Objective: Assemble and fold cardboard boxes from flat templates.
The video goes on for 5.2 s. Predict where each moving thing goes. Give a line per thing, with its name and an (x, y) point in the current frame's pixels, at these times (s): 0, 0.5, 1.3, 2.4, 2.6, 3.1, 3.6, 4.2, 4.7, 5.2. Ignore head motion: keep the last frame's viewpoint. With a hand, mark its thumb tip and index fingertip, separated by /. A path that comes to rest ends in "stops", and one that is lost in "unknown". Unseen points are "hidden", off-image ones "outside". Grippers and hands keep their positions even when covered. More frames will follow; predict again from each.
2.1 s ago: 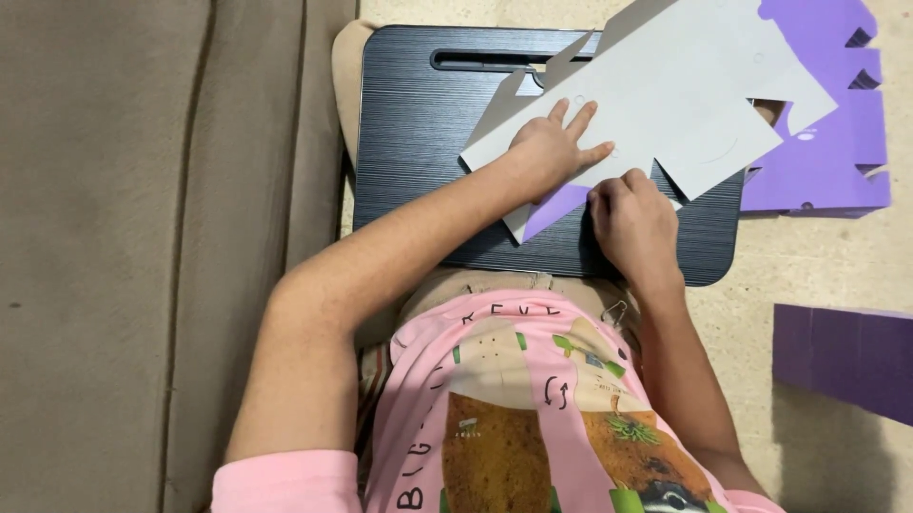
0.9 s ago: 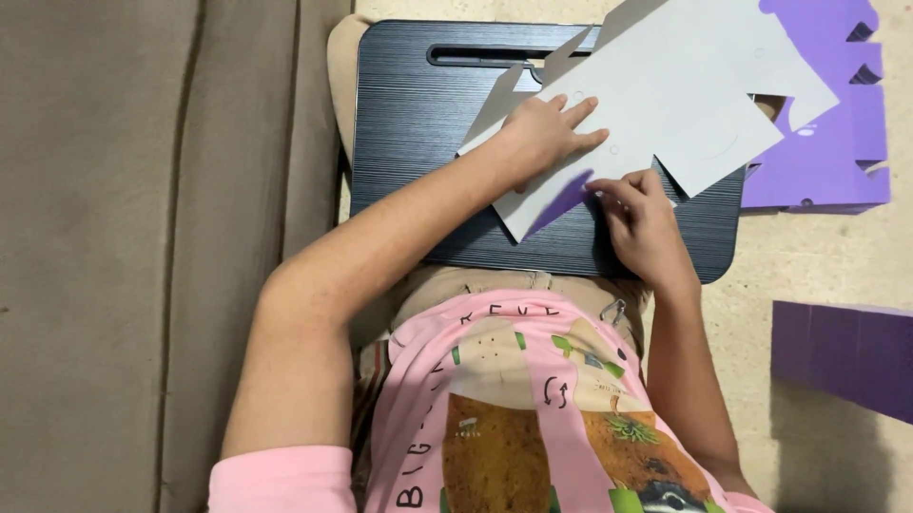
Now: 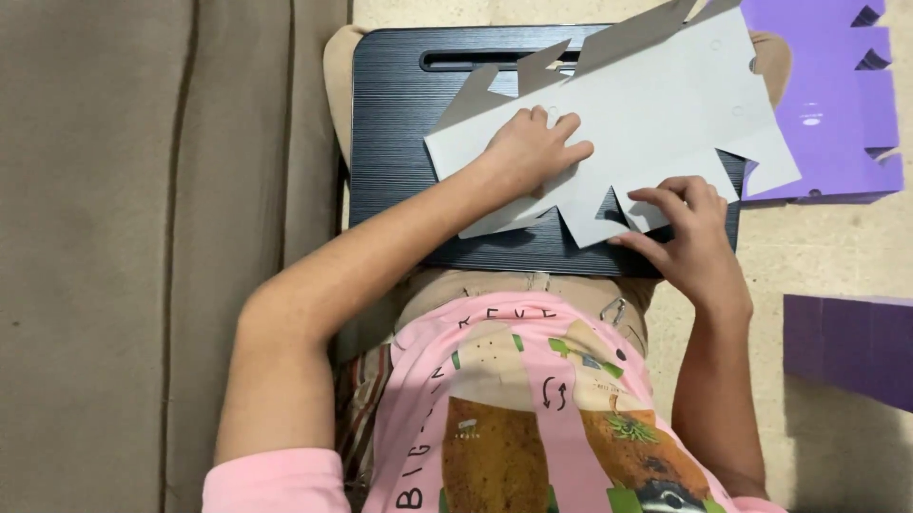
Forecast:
purple and white cardboard box template: (616, 125) (605, 135) (599, 126) (596, 127) (597, 128) (597, 126) (594, 128) (593, 130) (582, 144) (586, 144)
left hand: (533, 188)/(578, 146) (513, 181)/(549, 159) (516, 180)/(557, 147) (535, 193)/(569, 125) (538, 194)/(566, 124) (537, 196)/(562, 134) (509, 182)/(555, 139) (545, 192)/(550, 153) (526, 200)/(548, 163) (579, 185)/(560, 161)
right hand: (616, 241)/(631, 197) (574, 206)/(591, 203) (557, 223)/(554, 200) (562, 203)/(548, 198) (573, 202)/(563, 207) (607, 193)/(593, 204) (598, 207)/(576, 195) (598, 226)/(599, 193) (605, 257)/(610, 206) (590, 185)/(616, 159)

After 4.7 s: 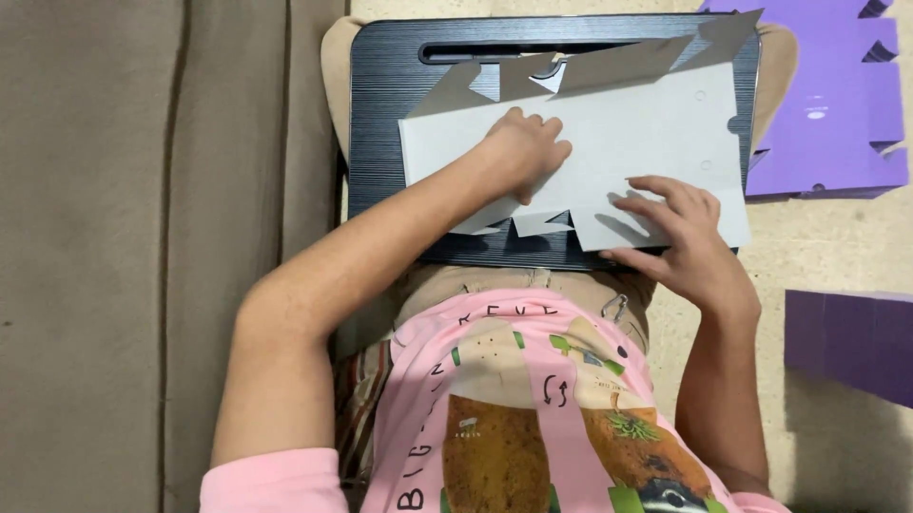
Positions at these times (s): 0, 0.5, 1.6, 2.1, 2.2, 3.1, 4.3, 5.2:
purple and white cardboard box template: (585, 140) (588, 139) (587, 137) (587, 136) (586, 136) (584, 137) (578, 137) (548, 149)
left hand: (527, 196)/(550, 159) (581, 181)/(562, 156) (577, 186)/(560, 143) (576, 186)/(560, 144) (575, 186)/(561, 143) (574, 186)/(559, 146) (547, 199)/(539, 162) (521, 196)/(519, 170)
right hand: (608, 255)/(613, 204) (593, 182)/(620, 155) (595, 202)/(586, 204) (627, 193)/(615, 205) (630, 193)/(618, 203) (677, 188)/(662, 198) (697, 211)/(689, 188) (504, 279)/(492, 268)

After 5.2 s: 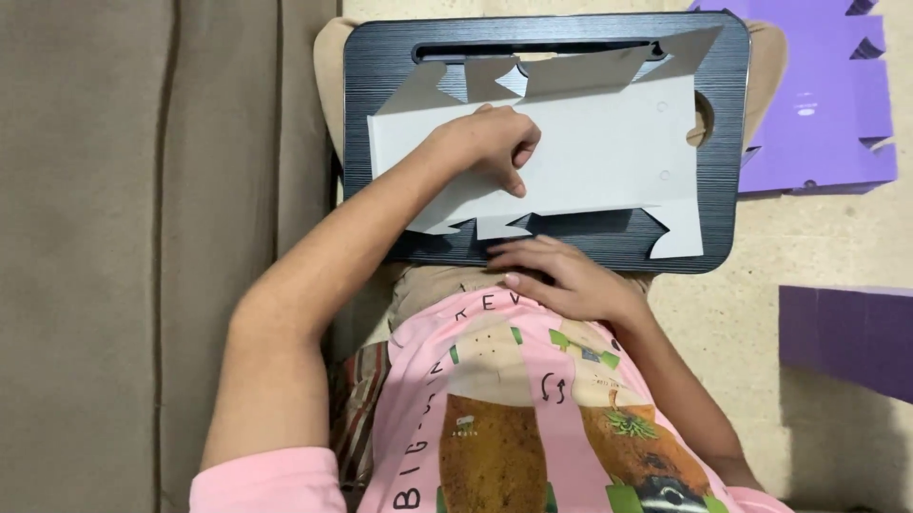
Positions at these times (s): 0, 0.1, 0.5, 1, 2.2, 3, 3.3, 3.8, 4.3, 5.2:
purple and white cardboard box template: (546, 147) (546, 146) (540, 148) (533, 153) (530, 141) stops
left hand: (520, 195)/(518, 169) (522, 191)/(519, 168) (515, 184)/(512, 168) (527, 196)/(517, 177) (599, 198)/(658, 181) (598, 200)/(648, 179) (597, 198)/(647, 178) (597, 197)/(646, 177) (593, 196)/(651, 176) (593, 193)/(677, 131)
right hand: (504, 278)/(492, 267) (502, 280)/(485, 247) (538, 280)/(524, 267) (660, 276)/(687, 224) (665, 198)/(700, 195) (636, 215)/(637, 213) (636, 214)/(636, 213) (652, 214)/(654, 214) (678, 209)/(675, 210) (705, 215)/(705, 178)

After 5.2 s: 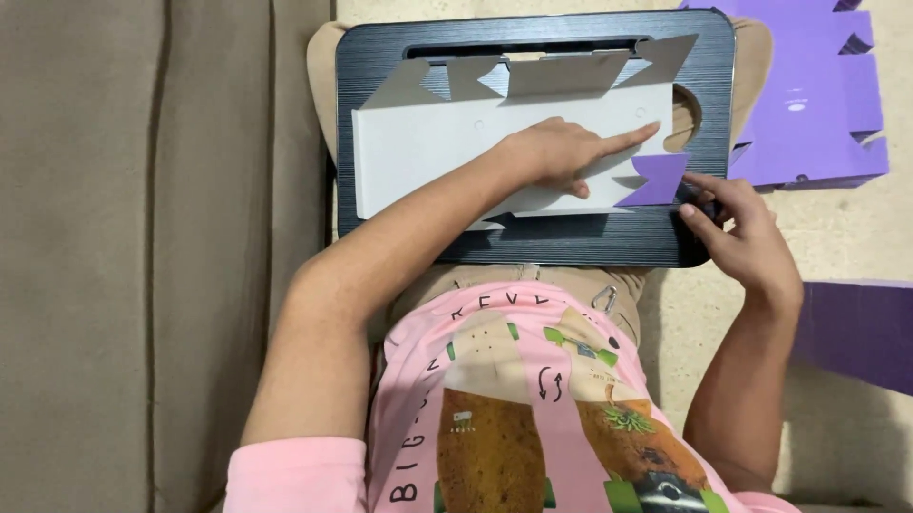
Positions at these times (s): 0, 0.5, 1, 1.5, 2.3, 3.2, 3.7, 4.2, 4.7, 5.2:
purple and white cardboard box template: (516, 138) (514, 140) (515, 139) (502, 145) (459, 256) (448, 195) (479, 160) (501, 162) (532, 207) (535, 196)
left hand: (578, 191)/(656, 129) (580, 198)/(634, 155) (597, 233)/(616, 173) (523, 197)/(547, 192) (531, 231)/(553, 203) (563, 279)/(557, 235) (440, 108)/(503, 149) (537, 212)/(520, 157) (572, 261)/(535, 213) (474, 243)/(466, 226)
right hand: (687, 209)/(686, 174) (676, 213)/(671, 198) (668, 217)/(670, 194) (663, 206)/(677, 198) (593, 248)/(593, 223) (574, 262)/(589, 259) (580, 242)/(644, 250) (598, 278)/(620, 273) (745, 317)/(675, 277) (668, 243)/(676, 253)

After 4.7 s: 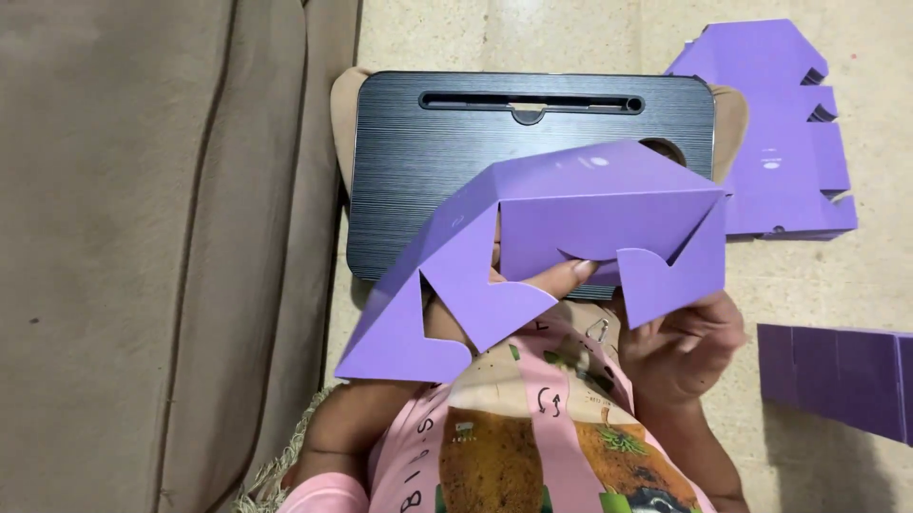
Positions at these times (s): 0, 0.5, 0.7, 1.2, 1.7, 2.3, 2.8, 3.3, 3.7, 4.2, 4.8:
purple and white cardboard box template: (542, 235) (541, 229) (538, 223) (535, 213) (505, 247) (590, 129) (581, 144) (582, 169) (619, 215) (620, 229) (619, 201)
left hand: (579, 284)/(545, 242) (479, 271)/(471, 254) (474, 271)/(467, 257) (508, 299)/(498, 288) (516, 288)/(505, 287) (527, 213)/(552, 182) (493, 220)/(487, 208) (531, 194)/(519, 196) (549, 209)/(538, 217) (553, 221)/(548, 229) (564, 240)/(544, 239)
right hand: (734, 343)/(670, 306) (664, 277)/(671, 286) (646, 261)/(644, 279) (630, 243)/(628, 255) (594, 259)/(559, 247) (552, 254)/(557, 289) (605, 237)/(647, 201) (622, 214)/(636, 204) (647, 234)/(678, 235) (624, 262)/(653, 254) (632, 263)/(638, 240)

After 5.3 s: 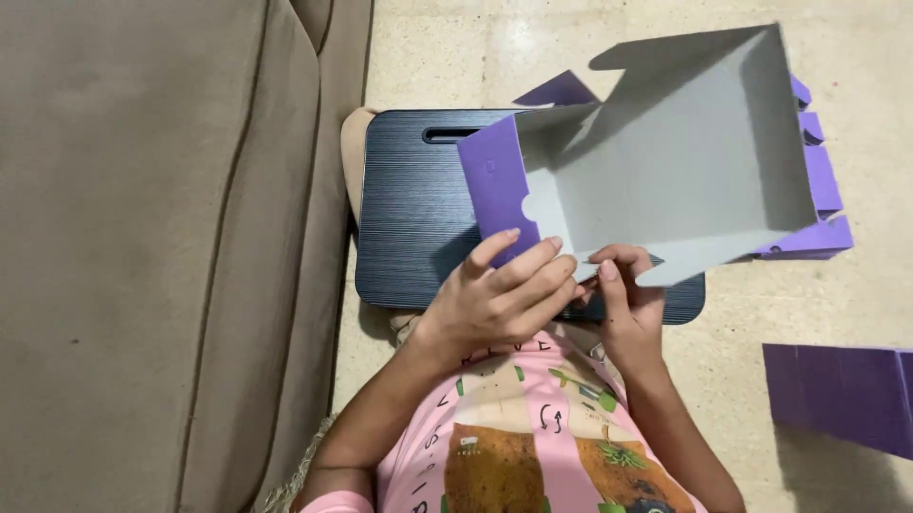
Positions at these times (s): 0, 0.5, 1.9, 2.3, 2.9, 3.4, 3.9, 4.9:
purple and white cardboard box template: (628, 178) (581, 252) (610, 275) (616, 282) (603, 277) (595, 270) (611, 250) (551, 236)
left hand: (570, 281)/(571, 279) (496, 230)/(535, 217) (599, 319)/(621, 301) (562, 309)/(543, 343) (575, 320)/(561, 331) (603, 303)/(605, 320) (587, 276)/(596, 336) (491, 207)/(494, 181)
right hand: (612, 264)/(597, 260) (597, 270)/(588, 255) (661, 312)/(650, 315) (665, 319)/(645, 302) (661, 327)/(661, 346) (629, 304)/(640, 300) (600, 249)/(624, 256) (622, 284)/(661, 278)

